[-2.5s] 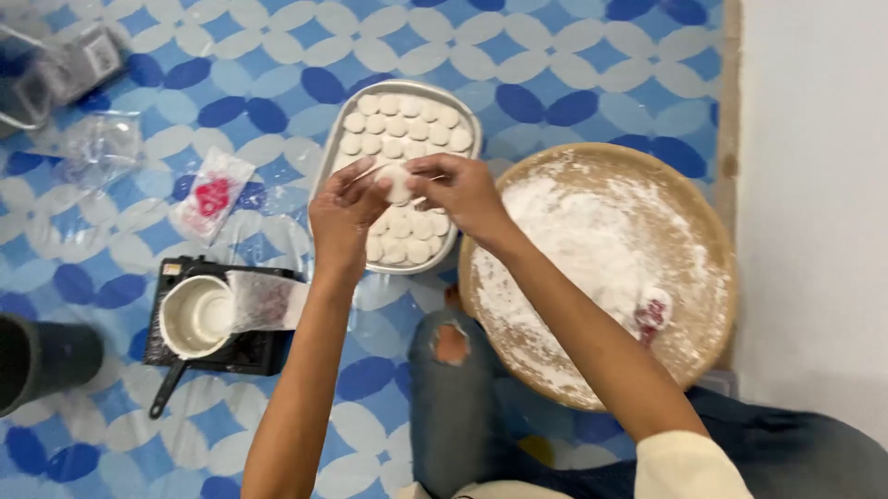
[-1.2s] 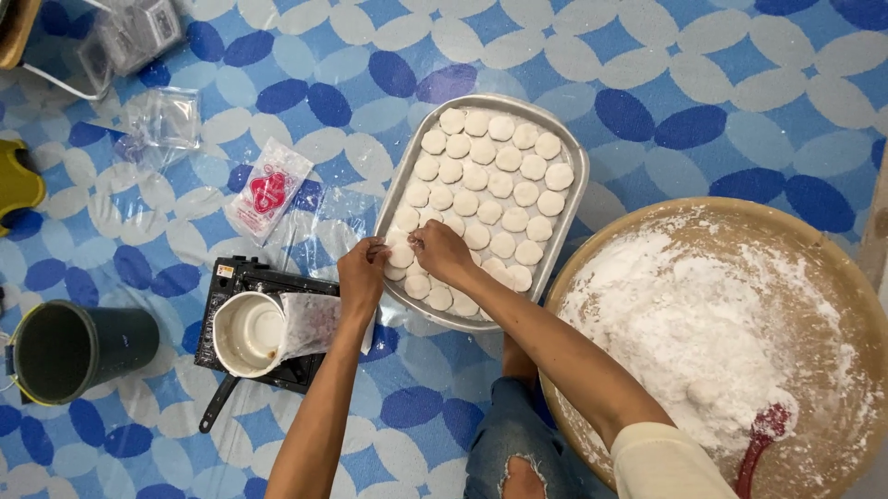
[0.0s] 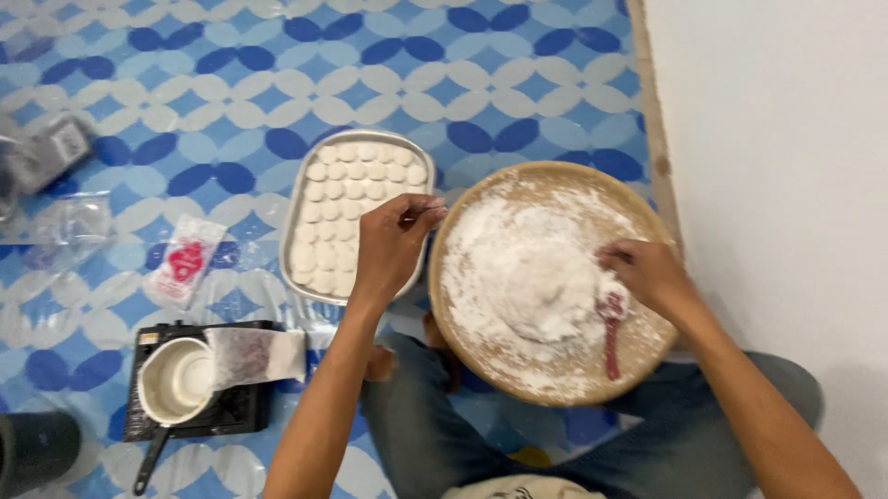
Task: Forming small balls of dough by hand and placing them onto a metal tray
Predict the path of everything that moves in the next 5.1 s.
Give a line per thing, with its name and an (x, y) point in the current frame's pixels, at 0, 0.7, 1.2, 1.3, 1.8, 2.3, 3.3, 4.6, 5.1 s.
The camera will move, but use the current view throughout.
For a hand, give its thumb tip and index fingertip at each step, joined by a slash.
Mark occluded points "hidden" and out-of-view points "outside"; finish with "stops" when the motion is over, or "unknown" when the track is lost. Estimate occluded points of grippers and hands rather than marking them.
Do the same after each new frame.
small white dough ball: hidden hidden (585, 288) (589, 288) (601, 277) (602, 275) (590, 279) (626, 269) (621, 273)
left hand: (442, 211)/(438, 204) (568, 270)/(558, 278) (575, 300)/(568, 290) (576, 295)/(574, 284) (598, 289)/(597, 262) (608, 286)/(601, 265) (600, 283)/(594, 270) (564, 270)/(567, 262) (536, 284)/(551, 276)
right hand: (601, 259)/(598, 252) (593, 298)/(589, 286) (594, 305)/(594, 271) (595, 299)/(592, 276) (607, 289)/(614, 264) (602, 294)/(609, 268) (592, 299)/(602, 265) (632, 269)/(621, 252) (621, 272)/(624, 262)

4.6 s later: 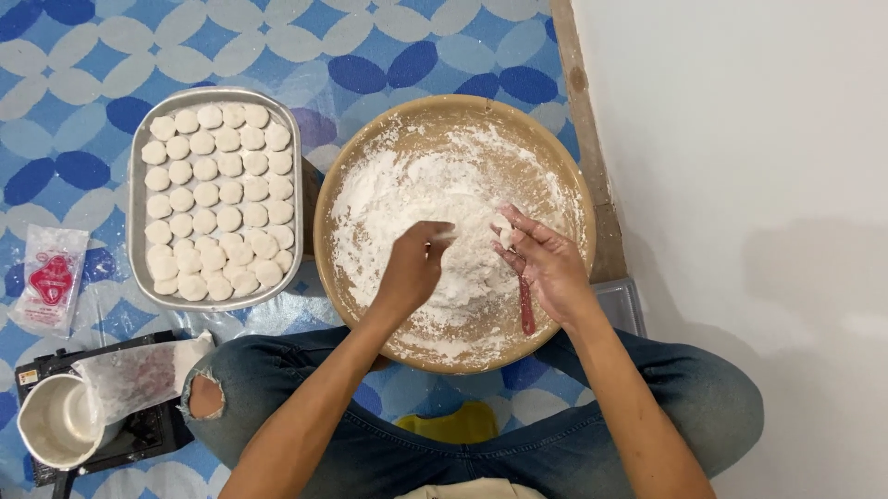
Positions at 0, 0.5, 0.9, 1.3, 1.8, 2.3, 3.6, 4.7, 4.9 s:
small white dough ball: (505, 231) (506, 233) (484, 236) (424, 245) hidden hidden hidden (465, 239) (454, 251)
left hand: (447, 238)/(452, 227) (431, 252)/(448, 239) (423, 203)/(457, 215) (368, 188)/(445, 185) (382, 194)/(426, 212) (397, 209)/(404, 213) (460, 241)/(455, 234) (409, 186)/(456, 170) (381, 182)/(456, 168)
right hand: (508, 233)/(501, 211) (504, 234)/(510, 219) (493, 229)/(487, 224) (431, 265)/(417, 230) (444, 252)/(447, 218) (431, 256)/(432, 241) (516, 220)/(514, 207) (449, 237)/(472, 174) (423, 245)/(483, 166)

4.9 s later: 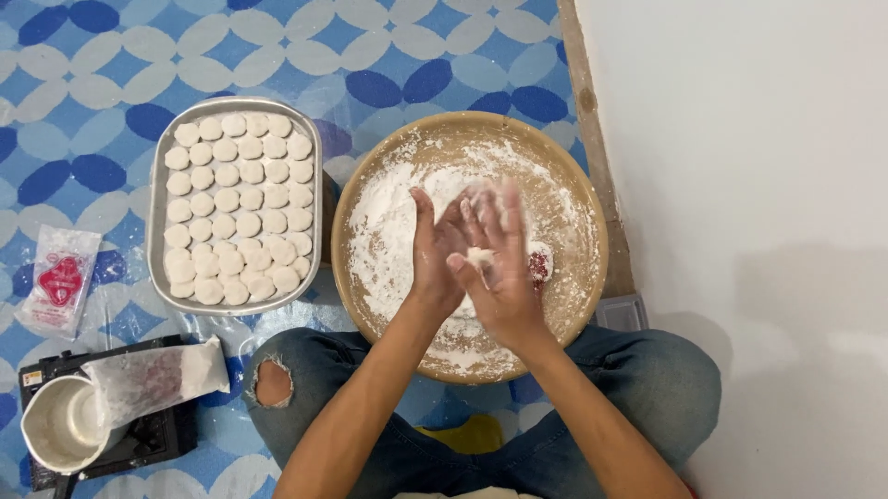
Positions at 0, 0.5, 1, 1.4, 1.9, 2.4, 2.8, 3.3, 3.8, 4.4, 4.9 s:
small white dough ball: (480, 261) (490, 260) (501, 260) (520, 269) hidden hidden hidden (478, 294) hidden hidden (479, 280)
left hand: (412, 191)/(480, 180) (442, 214)/(514, 215) (501, 230)/(523, 226) (469, 217)/(532, 231) (436, 224)/(553, 233) (431, 220)/(507, 213) (426, 225)/(503, 201) (412, 210)/(526, 209) (434, 222)/(545, 217) (360, 217)/(464, 182) (409, 214)/(509, 212)
right hand: (453, 253)/(513, 179) (489, 250)/(530, 160) (511, 240)/(587, 156) (586, 234)/(564, 145) (522, 267)/(529, 153) (430, 372)/(417, 239) (415, 372)/(408, 259) (527, 332)/(506, 188) (460, 214)/(495, 142) (441, 354)/(429, 252) (581, 197)/(507, 112)

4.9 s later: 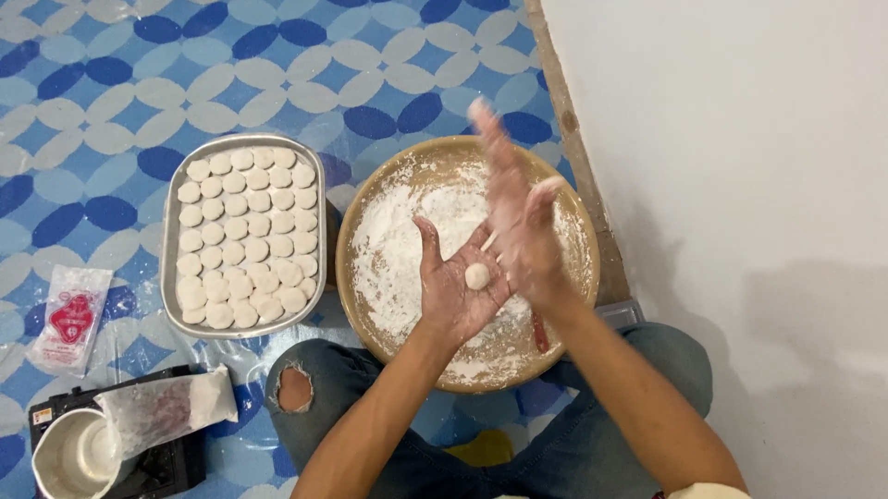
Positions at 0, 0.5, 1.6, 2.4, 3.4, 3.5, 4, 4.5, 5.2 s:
small white dough ball: (477, 276) (495, 279) (510, 263) (489, 258) (540, 249) (540, 248) (540, 239) stops
left hand: (410, 220)/(501, 213) (463, 224)/(515, 235) (468, 260)/(469, 254) (478, 250)/(479, 252) (440, 231)/(461, 245) (456, 245)/(458, 243) (479, 259)/(482, 240) (509, 294)/(500, 287) (493, 269)/(497, 266)
right hand: (559, 185)/(491, 121) (477, 218)/(504, 146) (499, 267)/(503, 254) (487, 268)/(490, 242) (532, 253)/(536, 244) (529, 255)/(536, 245) (504, 321)/(500, 308) (501, 323)/(502, 310) (504, 338)/(508, 296)

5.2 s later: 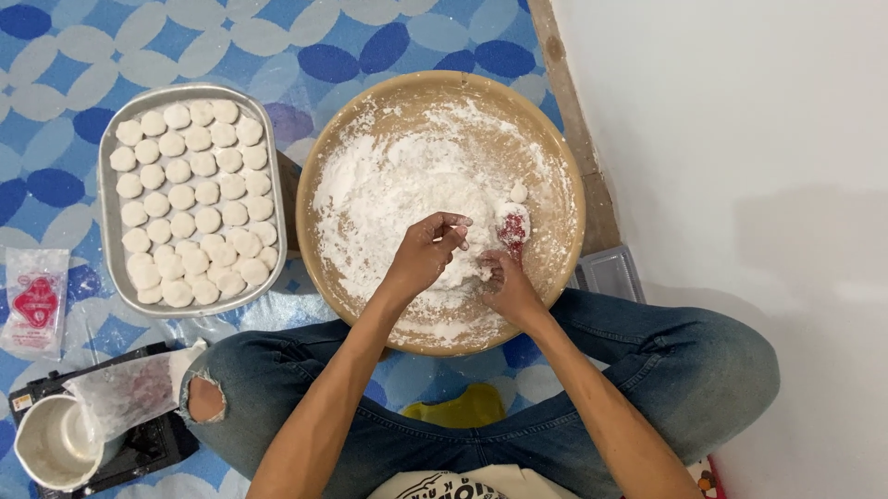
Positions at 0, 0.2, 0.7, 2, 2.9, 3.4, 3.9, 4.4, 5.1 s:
small white dough ball: (484, 270) (484, 270) (513, 255) hidden (433, 257) (433, 250) (434, 243) (434, 236) hidden
left hand: (463, 230)/(469, 226) (463, 230)/(468, 225) (458, 217)/(462, 219) (332, 194)/(425, 160) (377, 195)/(438, 181) (299, 188)/(399, 154) (336, 175)/(449, 173) (424, 236)/(442, 201) (349, 230)/(354, 218)
right hand: (483, 300)/(486, 255) (480, 280)/(488, 253) (510, 266)/(523, 244) (425, 333)/(402, 221) (428, 213)/(438, 100) (360, 354)/(334, 236) (409, 230)/(423, 121) (436, 183)/(446, 91) (506, 186)/(488, 175)

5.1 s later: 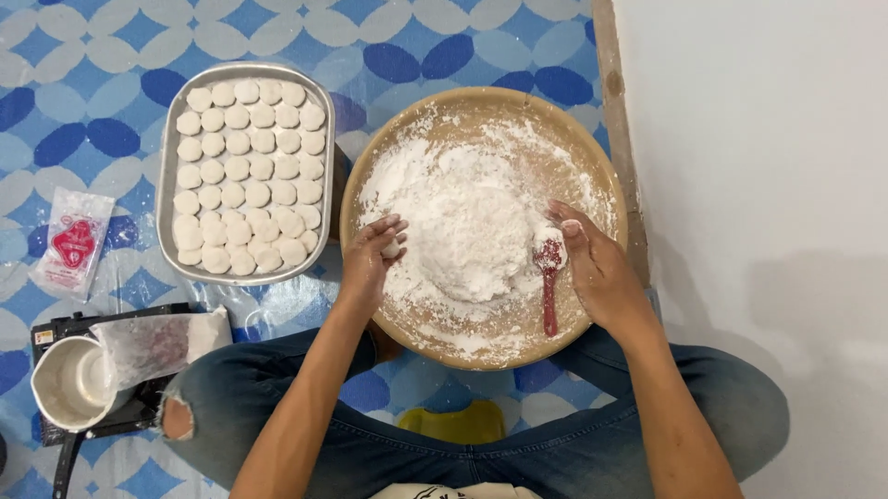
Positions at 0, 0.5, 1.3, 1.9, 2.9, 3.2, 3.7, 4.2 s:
small white dough ball: hidden hidden hidden hidden (404, 273) (403, 274) (403, 278) (401, 292)
left hand: (392, 229)/(397, 218) (381, 256)/(380, 226) (394, 312)/(411, 260) (392, 278)/(399, 251) (406, 256)/(410, 258) (404, 257)/(409, 257) (410, 260)/(422, 260) (419, 266)/(421, 255)
right hand: (570, 217)/(547, 202) (586, 232)/(569, 226) (576, 241)/(571, 220) (573, 244)/(566, 218) (566, 249)/(562, 234) (566, 251)/(562, 234) (555, 256)/(554, 239) (548, 257)/(546, 245)

